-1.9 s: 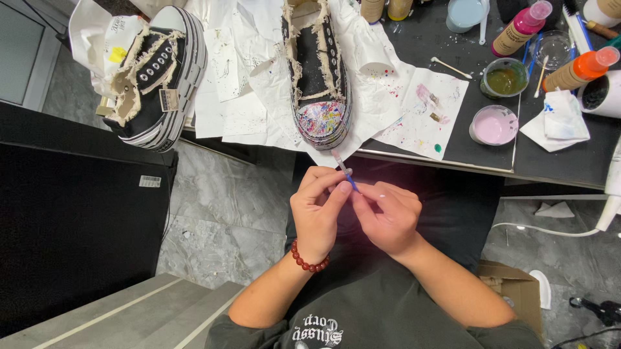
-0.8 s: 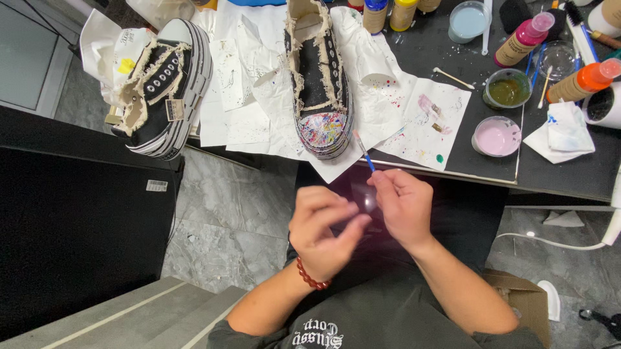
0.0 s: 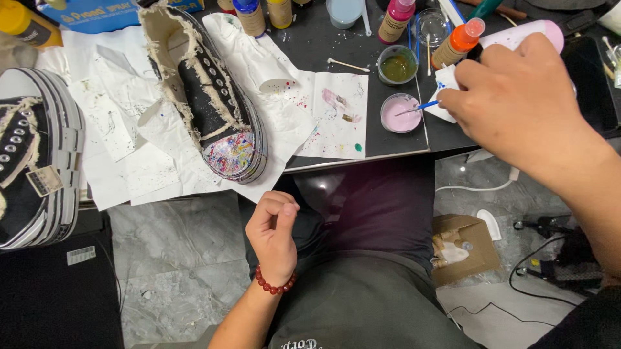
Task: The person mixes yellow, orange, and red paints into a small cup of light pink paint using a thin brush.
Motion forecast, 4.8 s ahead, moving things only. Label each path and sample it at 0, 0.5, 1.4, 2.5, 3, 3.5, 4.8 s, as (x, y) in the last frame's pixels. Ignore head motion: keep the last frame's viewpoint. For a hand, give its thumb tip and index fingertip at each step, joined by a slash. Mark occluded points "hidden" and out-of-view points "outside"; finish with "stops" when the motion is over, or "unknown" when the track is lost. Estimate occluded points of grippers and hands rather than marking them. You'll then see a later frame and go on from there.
thin blue paintbrush: (430, 104) (419, 100) (296, 186) (285, 191) (280, 198) (273, 188) (288, 201)
left hand: (292, 205)/(292, 215) (291, 205)/(286, 202) (281, 192)/(271, 179) (282, 194)/(258, 181) (272, 204)/(255, 192) (274, 236)/(258, 241) (248, 218)/(241, 213)
right hand: (455, 102)/(466, 102) (450, 100)/(457, 103) (302, 187)/(298, 195) (285, 191)/(283, 186) (287, 201)/(287, 196) (279, 194)/(280, 190) (289, 207)/(293, 205)

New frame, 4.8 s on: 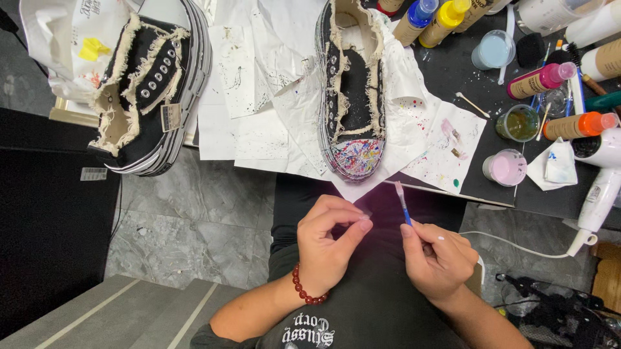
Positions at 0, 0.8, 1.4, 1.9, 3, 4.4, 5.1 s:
thin blue paintbrush: (407, 216) (391, 202) (426, 211) (445, 208) (569, 195) (508, 196) (346, 176)
black sneaker with paint-splattered toe: (352, 92) (352, 92) (361, 93) (355, 48) (345, 83) (326, 74) (326, 74)
left hand: (369, 223)/(364, 215) (412, 244)/(404, 222) (371, 59)/(347, 62) (345, 4)/(306, 15) (342, 80)/(329, 72) (363, 218)/(362, 209) (341, 189)/(337, 170)
right hand: (405, 222)/(413, 223) (396, 210)/(400, 210) (430, 220)/(429, 221) (448, 220)/(445, 221) (579, 203)/(582, 200) (515, 206)/(517, 202) (350, 186)/(348, 182)

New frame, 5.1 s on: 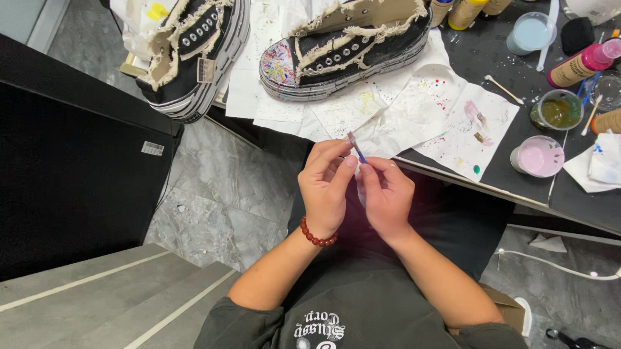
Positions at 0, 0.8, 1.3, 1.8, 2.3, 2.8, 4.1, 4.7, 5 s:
thin blue paintbrush: (361, 157) (367, 153) (370, 144) (370, 155) (369, 145) (332, 173) (328, 158) (348, 176) (349, 173)
left hand: (352, 161)/(351, 143) (356, 166)/(342, 137) (366, 150)/(358, 124) (377, 161)/(365, 147) (347, 166)/(346, 157) (332, 170)/(340, 168) (361, 160)/(338, 166) (374, 154)/(348, 170) (373, 148)/(351, 166)
right hand: (363, 167)/(362, 163) (366, 164)/(365, 163) (366, 152)/(370, 150) (362, 145)/(372, 151) (363, 152)/(371, 153) (339, 193)/(348, 173) (387, 170)/(365, 122) (388, 155)/(366, 118) (382, 173)/(368, 126)

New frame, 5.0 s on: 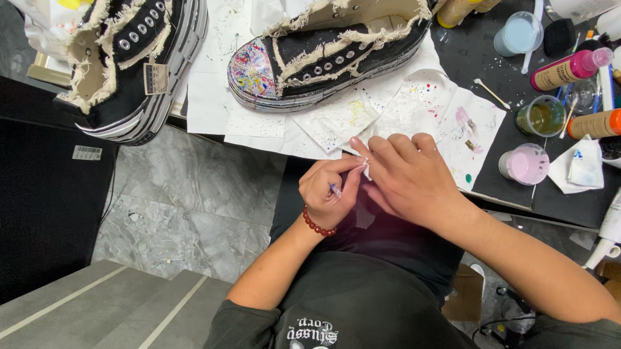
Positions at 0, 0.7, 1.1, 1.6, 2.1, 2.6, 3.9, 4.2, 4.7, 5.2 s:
thin blue paintbrush: (336, 191) (322, 182) (318, 186) (300, 207) (296, 206) (332, 225) (441, 235) (447, 250) (512, 229) (590, 204)
left hand: (360, 162)/(338, 184) (352, 159)/(332, 180) (345, 172)/(325, 186) (325, 206)/(312, 215) (302, 204)/(315, 209) (342, 227)/(344, 230) (337, 233)/(333, 215) (285, 182)/(286, 182) (331, 192)/(321, 170) (404, 208)/(405, 206)
right hand: (369, 187)/(355, 138) (365, 205)/(366, 150) (373, 187)/(396, 136) (377, 157)/(380, 145) (464, 228)/(464, 238) (434, 231)/(437, 212) (428, 240)/(421, 234) (433, 253)/(427, 246) (497, 239)/(492, 223) (576, 216)/(559, 198)

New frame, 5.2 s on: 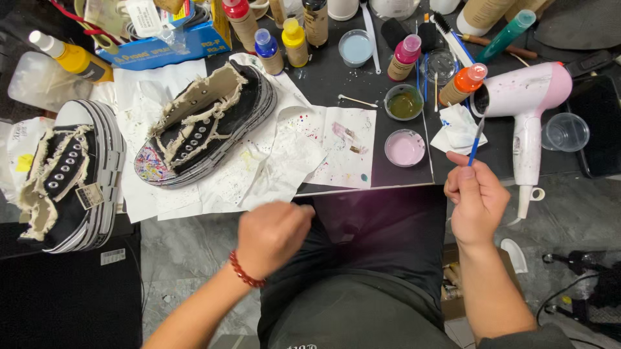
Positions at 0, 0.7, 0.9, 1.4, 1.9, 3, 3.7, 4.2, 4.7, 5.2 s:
thin blue paintbrush: (474, 153) (453, 154) (451, 154) (451, 151) (451, 155) (472, 185) (456, 187) (428, 187) (519, 138) (523, 130)
yellow paint bottle: (295, 44) (295, 44) (295, 44) (295, 44) (295, 47) (350, 133) (382, 173) (373, 175) (359, 169) (365, 144)
left hand: (305, 218)/(303, 217) (256, 38)/(278, 14) (264, 44)/(269, 26) (268, 39)/(268, 22) (292, 38)/(293, 18) (336, 103)/(337, 109) (361, 160)/(368, 161) (386, 198)/(370, 169) (370, 182)/(357, 158) (366, 164)/(369, 133)
right hand: (464, 169)/(450, 158) (454, 172)/(443, 159) (452, 171)/(441, 159) (452, 170)/(440, 158) (451, 170)/(440, 160) (468, 198)/(450, 200) (457, 200)/(442, 206) (425, 199)/(412, 192) (473, 179)/(483, 146) (490, 146)/(493, 125)

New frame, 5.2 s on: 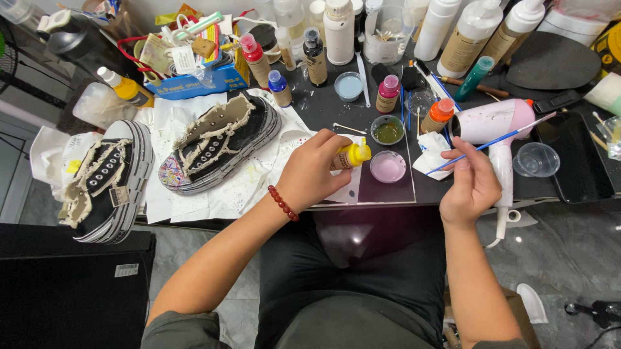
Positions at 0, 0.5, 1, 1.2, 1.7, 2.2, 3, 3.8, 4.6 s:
thin blue paintbrush: (488, 144) (484, 142) (483, 136) (484, 136) (480, 139) (483, 138) (487, 138) (488, 152) (477, 172)
yellow paint bottle: (348, 157) (354, 152) (369, 144) (373, 140) (375, 141) (372, 141) (361, 143) (313, 111) (305, 99)
left hand: (349, 174)/(350, 147) (352, 163)/(358, 141) (367, 142)/(377, 134) (373, 141)/(380, 134) (370, 140)/(382, 136) (369, 141)/(381, 136) (358, 151)/(368, 129) (320, 114)/(312, 76) (314, 110)/(301, 73)
right hand: (462, 160)/(462, 141) (455, 157)/(459, 139) (451, 155)/(455, 137) (451, 154)/(455, 138) (452, 155)/(453, 139) (453, 156)/(455, 139) (456, 157)/(457, 140) (460, 167)/(459, 151) (457, 171)/(474, 164)

